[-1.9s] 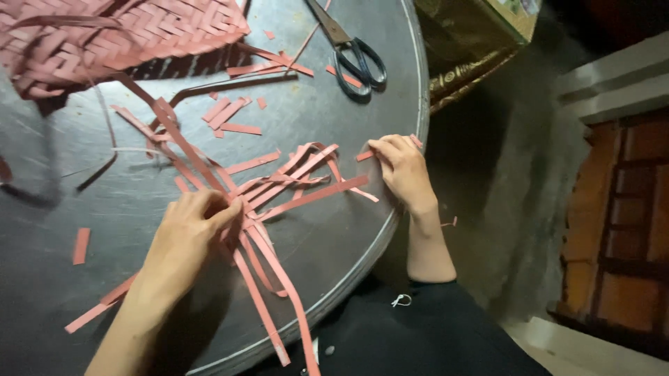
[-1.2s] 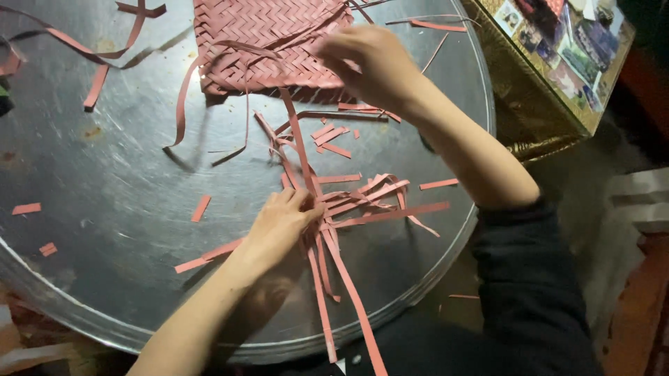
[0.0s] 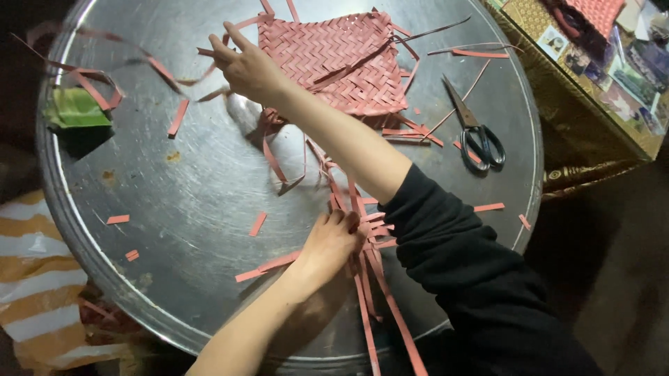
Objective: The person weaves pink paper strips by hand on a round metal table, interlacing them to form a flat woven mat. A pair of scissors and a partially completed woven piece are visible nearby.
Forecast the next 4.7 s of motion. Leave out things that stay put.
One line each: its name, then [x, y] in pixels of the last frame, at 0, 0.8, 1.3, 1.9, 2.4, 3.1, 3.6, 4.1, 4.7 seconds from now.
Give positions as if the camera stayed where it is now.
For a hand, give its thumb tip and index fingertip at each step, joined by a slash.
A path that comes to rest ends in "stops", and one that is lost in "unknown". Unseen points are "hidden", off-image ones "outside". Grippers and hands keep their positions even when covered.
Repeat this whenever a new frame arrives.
small pink woven lattice with loose strip ends: [362, 226] [361, 236] stops
long pink paper strip: [204, 75] hidden hidden [580, 215] [416, 204] [373, 200] [359, 177] [388, 161] [400, 171]
left hand: [353, 238]/[357, 230] [349, 236]/[339, 237] [349, 237]/[330, 224] [352, 237]/[328, 231] [349, 238]/[333, 207] [345, 240]/[337, 217] [348, 239]/[333, 212] [347, 239]/[341, 213] [350, 240]/[344, 214]

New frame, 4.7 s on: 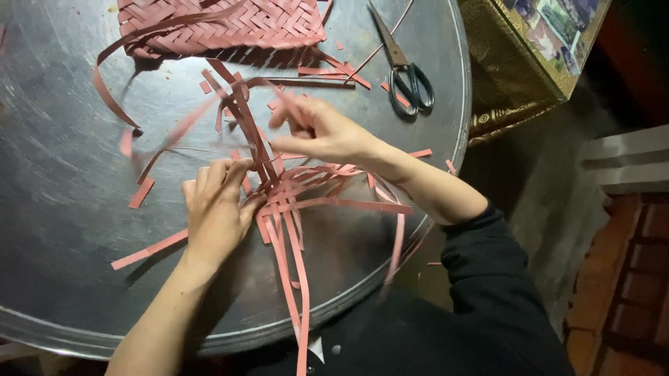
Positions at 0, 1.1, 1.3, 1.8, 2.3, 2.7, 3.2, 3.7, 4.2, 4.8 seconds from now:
long pink paper strip: [284, 102] [334, 59] [282, 79] [267, 162] [262, 170] [262, 171] [262, 171] [259, 170] stops
left hand: [265, 197]/[253, 167] [266, 193]/[255, 161] [264, 194]/[256, 163] [266, 194]/[260, 159] [266, 193]/[239, 178] [266, 193]/[244, 193] [264, 194]/[239, 195] [267, 195]/[238, 190] [266, 198]/[235, 197] [206, 172]/[200, 132]
right hand: [277, 139]/[274, 119] [356, 23]/[346, 24] [292, 94]/[284, 97] [273, 163]/[277, 155] [281, 174]/[279, 165] [282, 174]/[279, 170] [282, 173]/[282, 171] [283, 188]/[265, 187] [279, 185]/[263, 186] [285, 175]/[258, 182]

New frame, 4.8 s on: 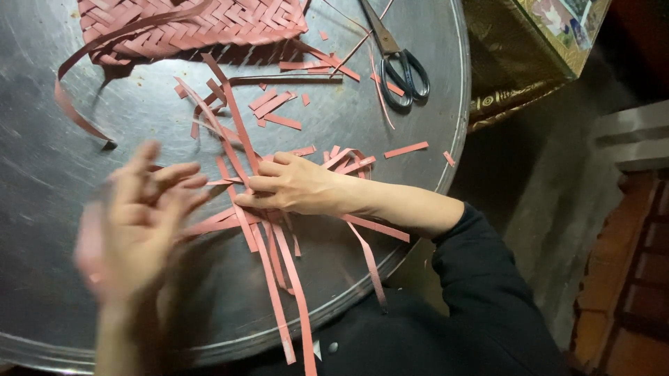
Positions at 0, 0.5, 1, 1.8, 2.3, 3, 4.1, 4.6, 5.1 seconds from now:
long pink paper strip: [230, 182] [230, 180] [230, 185] [232, 186] [231, 186] [238, 184] [250, 179] [276, 184] [273, 185]
left hand: [171, 195]/[165, 150] [205, 192]/[206, 194] [207, 205]/[205, 203] [223, 191]/[225, 191] [244, 215]/[222, 197] [241, 214]/[233, 194] [245, 217]/[246, 196] [240, 215]/[261, 190] [239, 211]/[265, 184]
right hand: [267, 185]/[236, 196] [263, 190]/[238, 199] [258, 195]/[236, 201] [258, 196]/[238, 198] [261, 200]/[242, 201] [257, 209]/[249, 178] [270, 190]/[248, 170] [292, 179]/[289, 166] [277, 186]/[276, 183]

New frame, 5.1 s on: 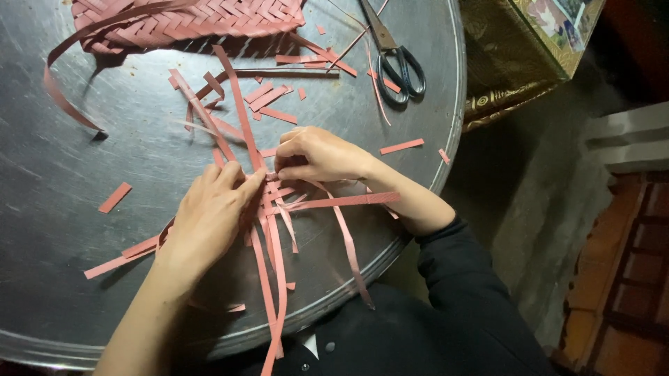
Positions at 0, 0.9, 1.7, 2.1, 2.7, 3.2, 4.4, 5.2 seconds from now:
long pink paper strip: [272, 176] [267, 177] [258, 168] [262, 166] [260, 166] [261, 162] [275, 171] [273, 177]
left hand: [237, 202]/[263, 175] [234, 198]/[258, 179] [259, 180]/[251, 186] [260, 173]/[253, 185] [254, 173]/[258, 172] [249, 171]/[253, 175] [271, 198]/[254, 184] [269, 204]/[257, 189]
right hand: [276, 177]/[275, 174] [273, 176]/[284, 170] [261, 170]/[257, 157] [254, 157]/[256, 140] [268, 149]/[261, 157] [274, 164]/[271, 160] [270, 164]/[277, 159] [292, 188]/[275, 175]

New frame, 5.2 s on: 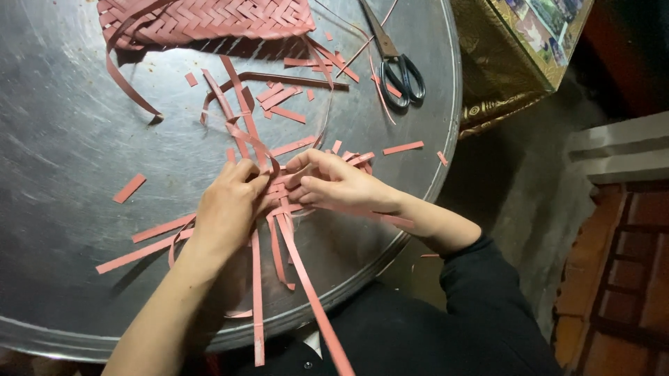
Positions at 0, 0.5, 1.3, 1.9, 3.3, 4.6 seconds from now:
long pink paper strip: [282, 172] [280, 171] [264, 173] [258, 175] [262, 170] [258, 173]
left hand: [276, 200]/[265, 185] [278, 203]/[267, 185] [264, 190]/[264, 172] [262, 214]/[254, 173] [247, 182]/[257, 175] [242, 192]/[246, 190]
right hand: [302, 182]/[285, 170] [294, 185]/[275, 176] [275, 192]/[269, 172] [276, 192]/[274, 173] [280, 197]/[255, 197] [284, 191]/[264, 186]

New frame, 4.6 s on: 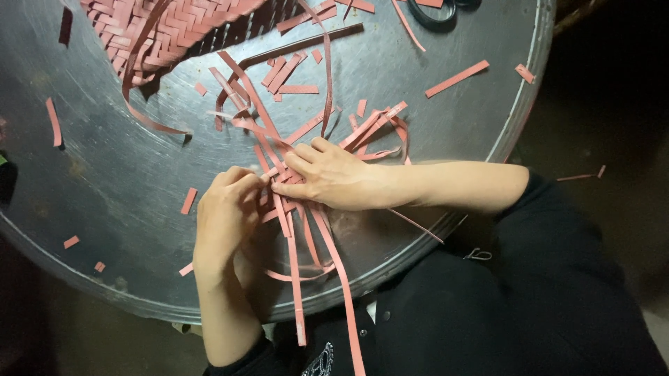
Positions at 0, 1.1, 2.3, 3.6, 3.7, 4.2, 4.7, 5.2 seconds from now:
left hand: [261, 194]/[265, 191] [289, 212]/[264, 188] [288, 222]/[272, 234] [278, 222]/[276, 220] [277, 220]/[276, 218] [245, 245]/[229, 252] [198, 246]/[205, 231] [188, 233]/[193, 232]
right hand: [300, 185]/[277, 186] [295, 180]/[291, 173] [307, 183]/[279, 169] [288, 191]/[281, 190] [284, 191]/[278, 188] stops

